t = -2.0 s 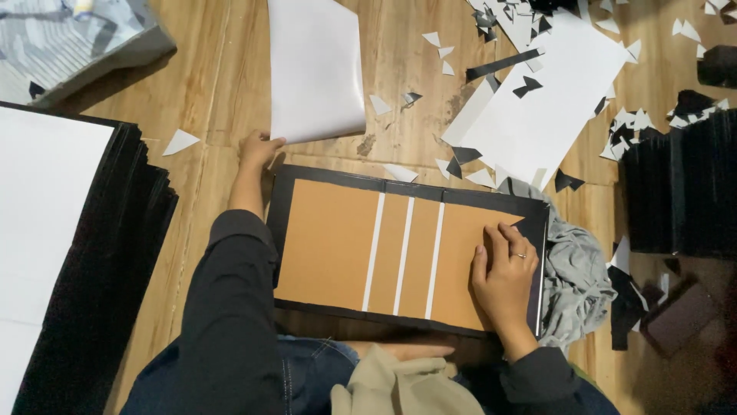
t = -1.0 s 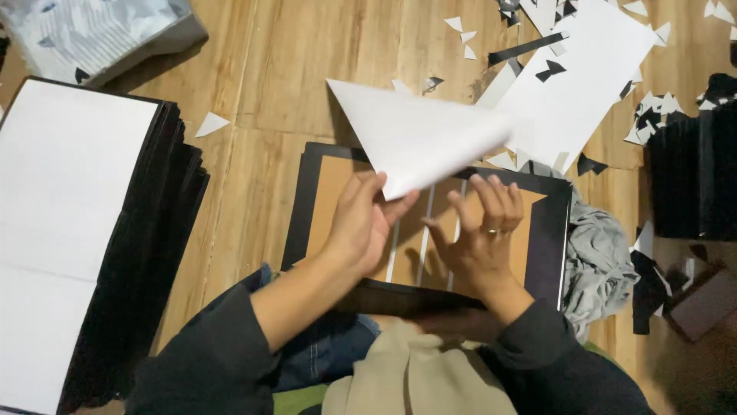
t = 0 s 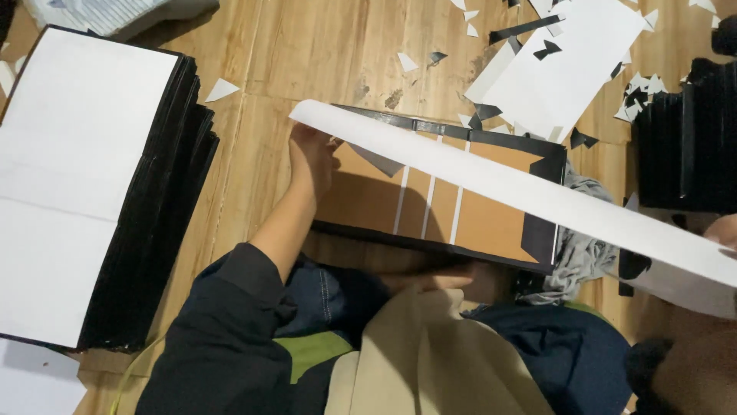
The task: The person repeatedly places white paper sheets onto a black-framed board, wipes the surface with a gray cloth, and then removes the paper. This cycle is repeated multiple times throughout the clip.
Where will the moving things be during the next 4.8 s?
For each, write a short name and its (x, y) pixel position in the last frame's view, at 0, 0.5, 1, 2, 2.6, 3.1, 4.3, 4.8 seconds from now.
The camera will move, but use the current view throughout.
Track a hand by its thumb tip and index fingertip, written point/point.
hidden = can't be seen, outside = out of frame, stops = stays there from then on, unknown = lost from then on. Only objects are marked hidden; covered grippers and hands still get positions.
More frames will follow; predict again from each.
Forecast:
white paper sheet: (518, 190) (452, 185) (429, 190) (432, 190) (444, 189) (443, 188) (441, 185) (450, 177)
left hand: (334, 118)/(317, 107) (310, 132)/(303, 129) (316, 154)/(329, 128) (318, 156)/(333, 132) (313, 158)/(332, 127) (316, 155)/(327, 124) (318, 142)/(332, 123) (446, 152)/(460, 129)

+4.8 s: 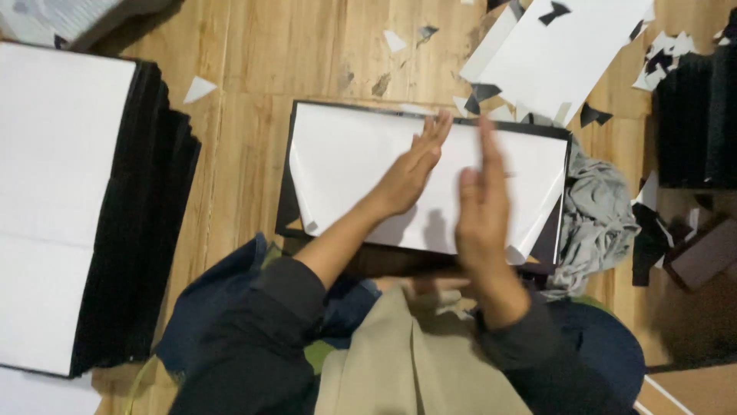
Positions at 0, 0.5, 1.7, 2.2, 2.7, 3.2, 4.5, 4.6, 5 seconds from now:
white paper sheet: (428, 182) (426, 191) (420, 191) (417, 189) (410, 188) stops
gray cloth: (597, 219) (597, 219) (544, 204) (534, 205) (523, 207) (509, 172) (506, 178) (504, 194) (516, 191)
left hand: (426, 153)/(442, 125) (360, 147)/(357, 117) (421, 181)/(419, 146) (420, 179)/(420, 145) (356, 150)/(350, 118) (348, 151)/(337, 120) (384, 181)/(381, 149) (389, 181)/(388, 150) (374, 179)/(376, 148)
right hand: (469, 171)/(481, 126) (495, 200)/(515, 168) (439, 221)/(440, 206) (446, 251)/(439, 250) (444, 257)/(424, 245) (403, 170)/(394, 147) (409, 192)/(394, 162) (413, 240)/(394, 210) (443, 234)/(434, 204)

